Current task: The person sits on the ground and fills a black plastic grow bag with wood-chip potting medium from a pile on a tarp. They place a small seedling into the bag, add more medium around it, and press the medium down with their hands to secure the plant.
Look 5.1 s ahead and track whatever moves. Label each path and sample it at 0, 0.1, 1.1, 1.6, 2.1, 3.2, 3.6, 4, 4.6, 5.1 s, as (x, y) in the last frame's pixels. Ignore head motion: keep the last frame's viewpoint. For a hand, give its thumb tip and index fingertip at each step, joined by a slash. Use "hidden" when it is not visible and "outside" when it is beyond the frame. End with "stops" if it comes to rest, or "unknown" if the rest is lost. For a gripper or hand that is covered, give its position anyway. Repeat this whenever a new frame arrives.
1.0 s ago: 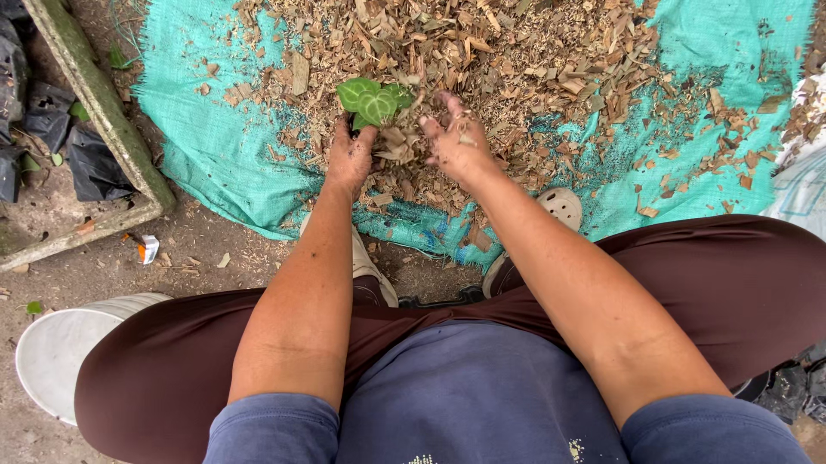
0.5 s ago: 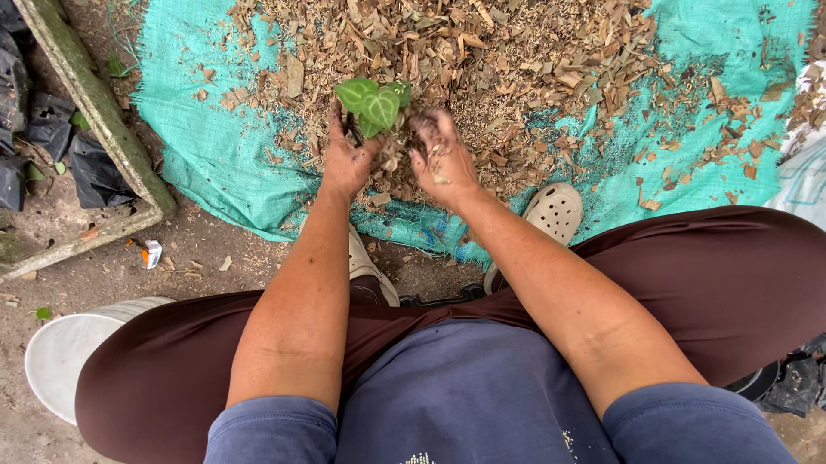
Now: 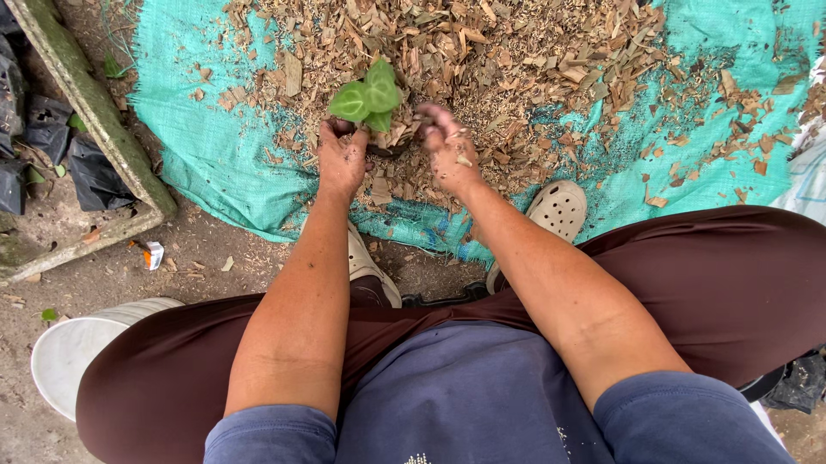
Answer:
black grow bag with green seedling: (381, 124) (377, 132) (393, 134) (395, 132) (398, 139) (403, 150) (406, 154) (414, 145) (409, 142) (406, 141)
left hand: (364, 129)/(344, 117) (367, 138)/(345, 119) (381, 126)/(360, 114) (367, 132)/(361, 120) (369, 135)/(366, 134) (388, 147)/(376, 141) (391, 142)/(378, 148) (400, 139)/(381, 141) (391, 135)/(380, 135) (396, 144)/(378, 138)
right hand: (434, 139)/(421, 110) (462, 139)/(470, 107) (419, 145)/(422, 128) (430, 144)/(419, 121) (436, 127)/(443, 98) (456, 113)/(455, 79) (441, 165)/(437, 129) (445, 157)/(453, 129) (421, 152)/(422, 137) (427, 157)/(433, 125)

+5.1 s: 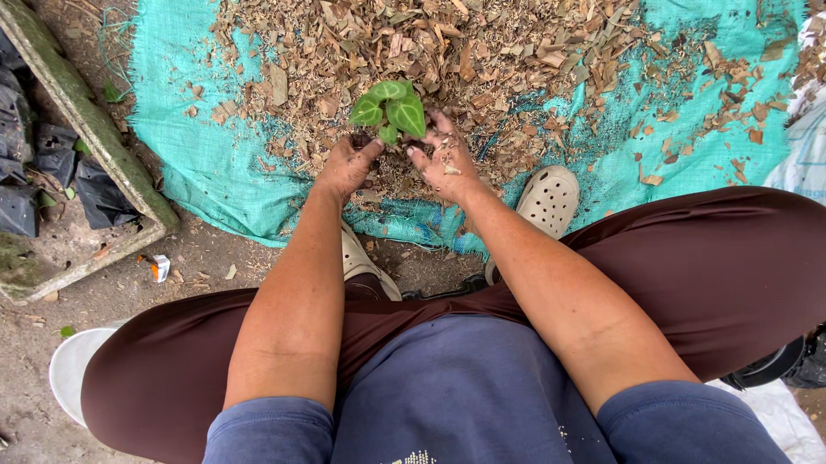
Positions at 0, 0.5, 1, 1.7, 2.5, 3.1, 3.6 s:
black grow bag with green seedling: (394, 139) (386, 136) (383, 139) (374, 142) (367, 139) (362, 136) (357, 138)
left hand: (383, 143)/(367, 140) (364, 126)/(355, 109) (336, 117)/(356, 103) (312, 123)/(342, 125) (325, 132)/(343, 132) (310, 126)/(334, 116) (314, 133)/(330, 131)
right hand: (415, 153)/(418, 121) (419, 132)/(424, 101) (425, 114)/(428, 93) (419, 133)/(413, 93) (408, 148)/(395, 111) (408, 158)/(400, 110) (412, 148)/(401, 114)

